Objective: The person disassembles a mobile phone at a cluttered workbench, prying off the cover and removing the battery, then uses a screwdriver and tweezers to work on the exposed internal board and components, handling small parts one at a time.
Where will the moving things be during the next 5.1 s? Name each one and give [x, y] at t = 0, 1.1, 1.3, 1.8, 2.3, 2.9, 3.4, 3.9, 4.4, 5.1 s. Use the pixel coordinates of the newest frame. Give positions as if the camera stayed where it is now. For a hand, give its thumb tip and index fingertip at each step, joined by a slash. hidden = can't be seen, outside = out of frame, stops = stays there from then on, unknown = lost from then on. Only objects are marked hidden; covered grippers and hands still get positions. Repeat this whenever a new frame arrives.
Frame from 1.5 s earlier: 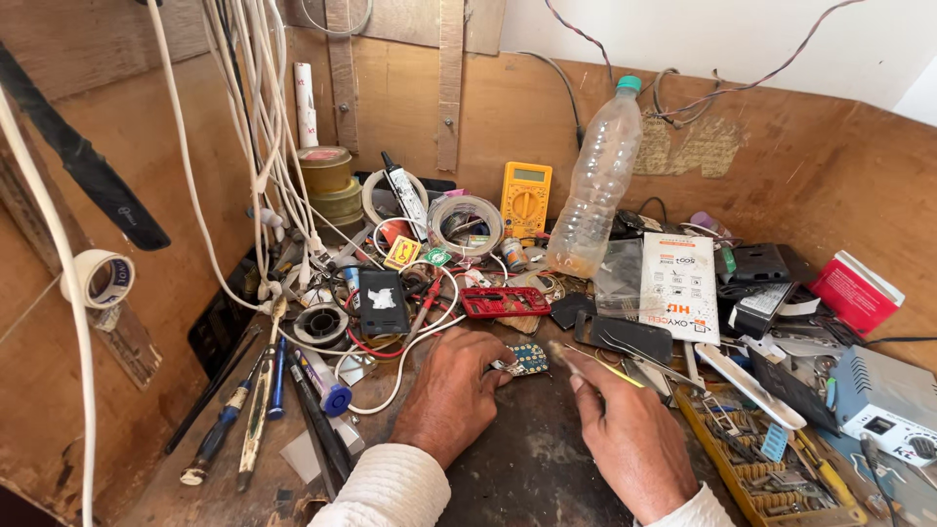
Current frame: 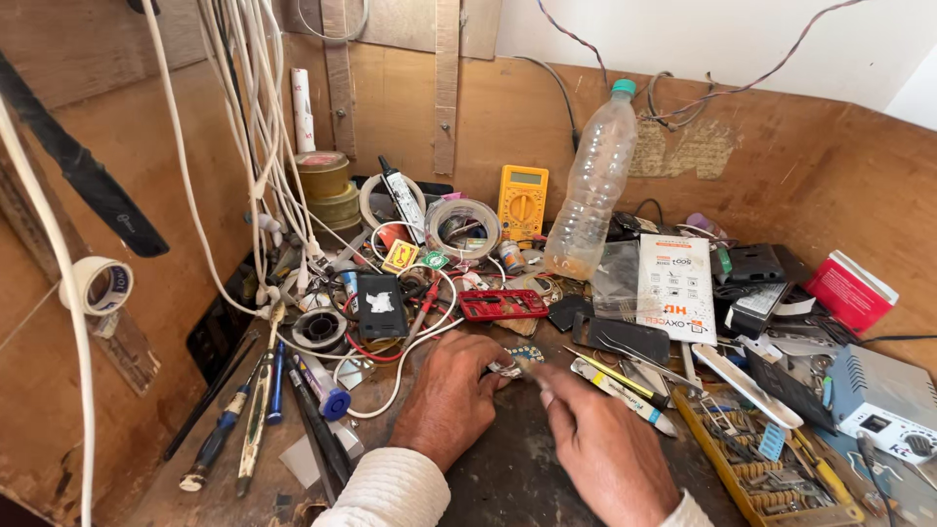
small cleaning brush: [530, 369] [520, 365] [529, 354] [527, 351] [522, 361] [541, 362] [548, 362] [545, 353] [541, 349] [551, 361]
right hand: [545, 395]/[533, 361] [543, 393]/[531, 359] [551, 389]/[541, 364] [545, 379]/[535, 357] [543, 386]/[530, 357] [555, 393]/[539, 368] [556, 383]/[544, 352] [552, 369]/[544, 346] [549, 367]/[540, 344] [557, 379]/[549, 357]

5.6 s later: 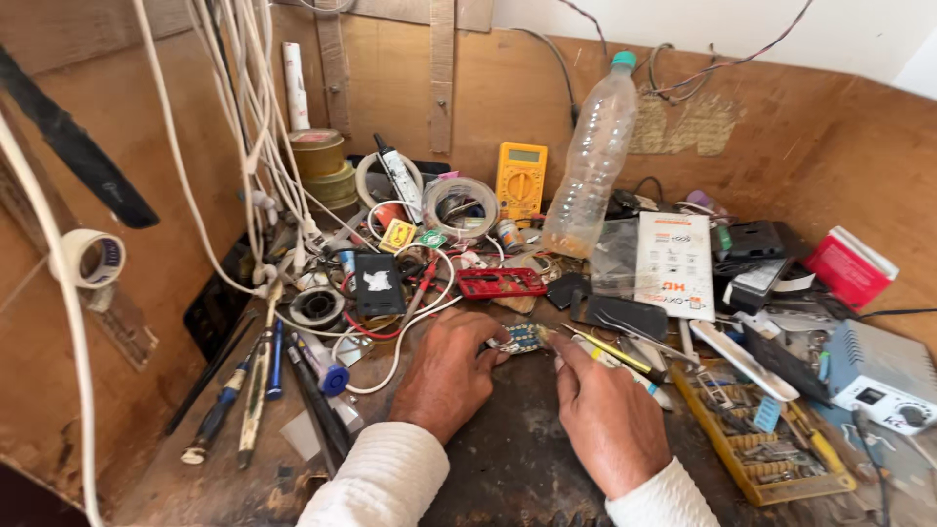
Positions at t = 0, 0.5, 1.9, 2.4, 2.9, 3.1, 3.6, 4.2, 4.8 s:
small cleaning brush: [549, 340] [538, 340] [548, 339] [532, 354] [533, 351] [534, 360] [527, 343] [574, 334] [570, 332]
left hand: [498, 355]/[501, 338] [497, 357]/[499, 339] [501, 358]/[495, 291] [498, 357]/[492, 287] [501, 361]/[512, 332] [492, 358]/[500, 336] [496, 359]/[500, 345] [502, 357]/[510, 321] [506, 362]/[515, 336]
right hand: [559, 365]/[552, 335] [554, 368]/[543, 336] [552, 356]/[544, 333] [549, 373]/[533, 342] [548, 376]/[534, 342] [547, 378]/[533, 343] [545, 368]/[533, 338] [575, 348]/[578, 321] [568, 345]/[573, 313]

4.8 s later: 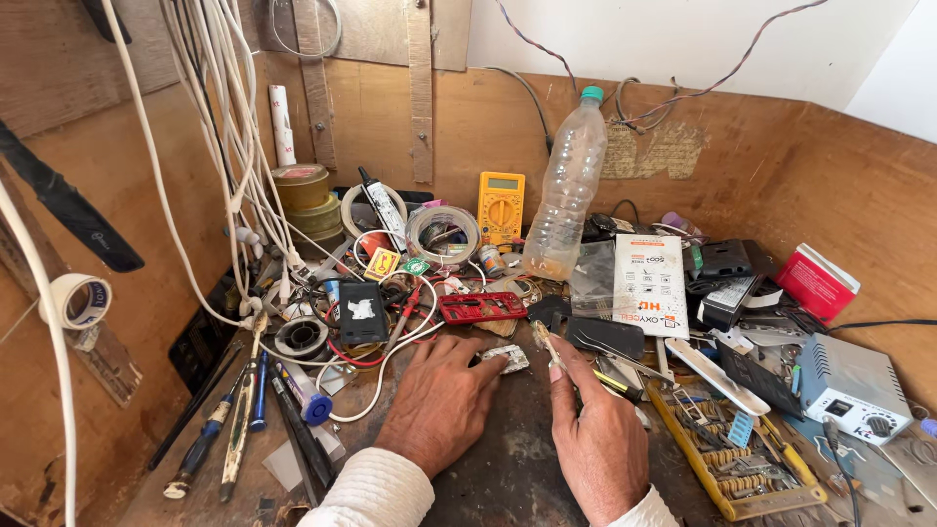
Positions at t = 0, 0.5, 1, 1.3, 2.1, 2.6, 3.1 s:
phone circuit board: [504, 359] [503, 359] [515, 356] [511, 360] [501, 373] [483, 370] [497, 386]
left hand: [492, 385]/[500, 358] [512, 391]/[506, 351] [481, 371]/[494, 348] [488, 366]/[493, 354] [480, 362]/[497, 352] [483, 352]/[483, 346] [480, 369]/[461, 352]
right hand: [551, 366]/[556, 335] [553, 366]/[559, 337] [556, 364]/[567, 351] [556, 366]/[563, 355] stops

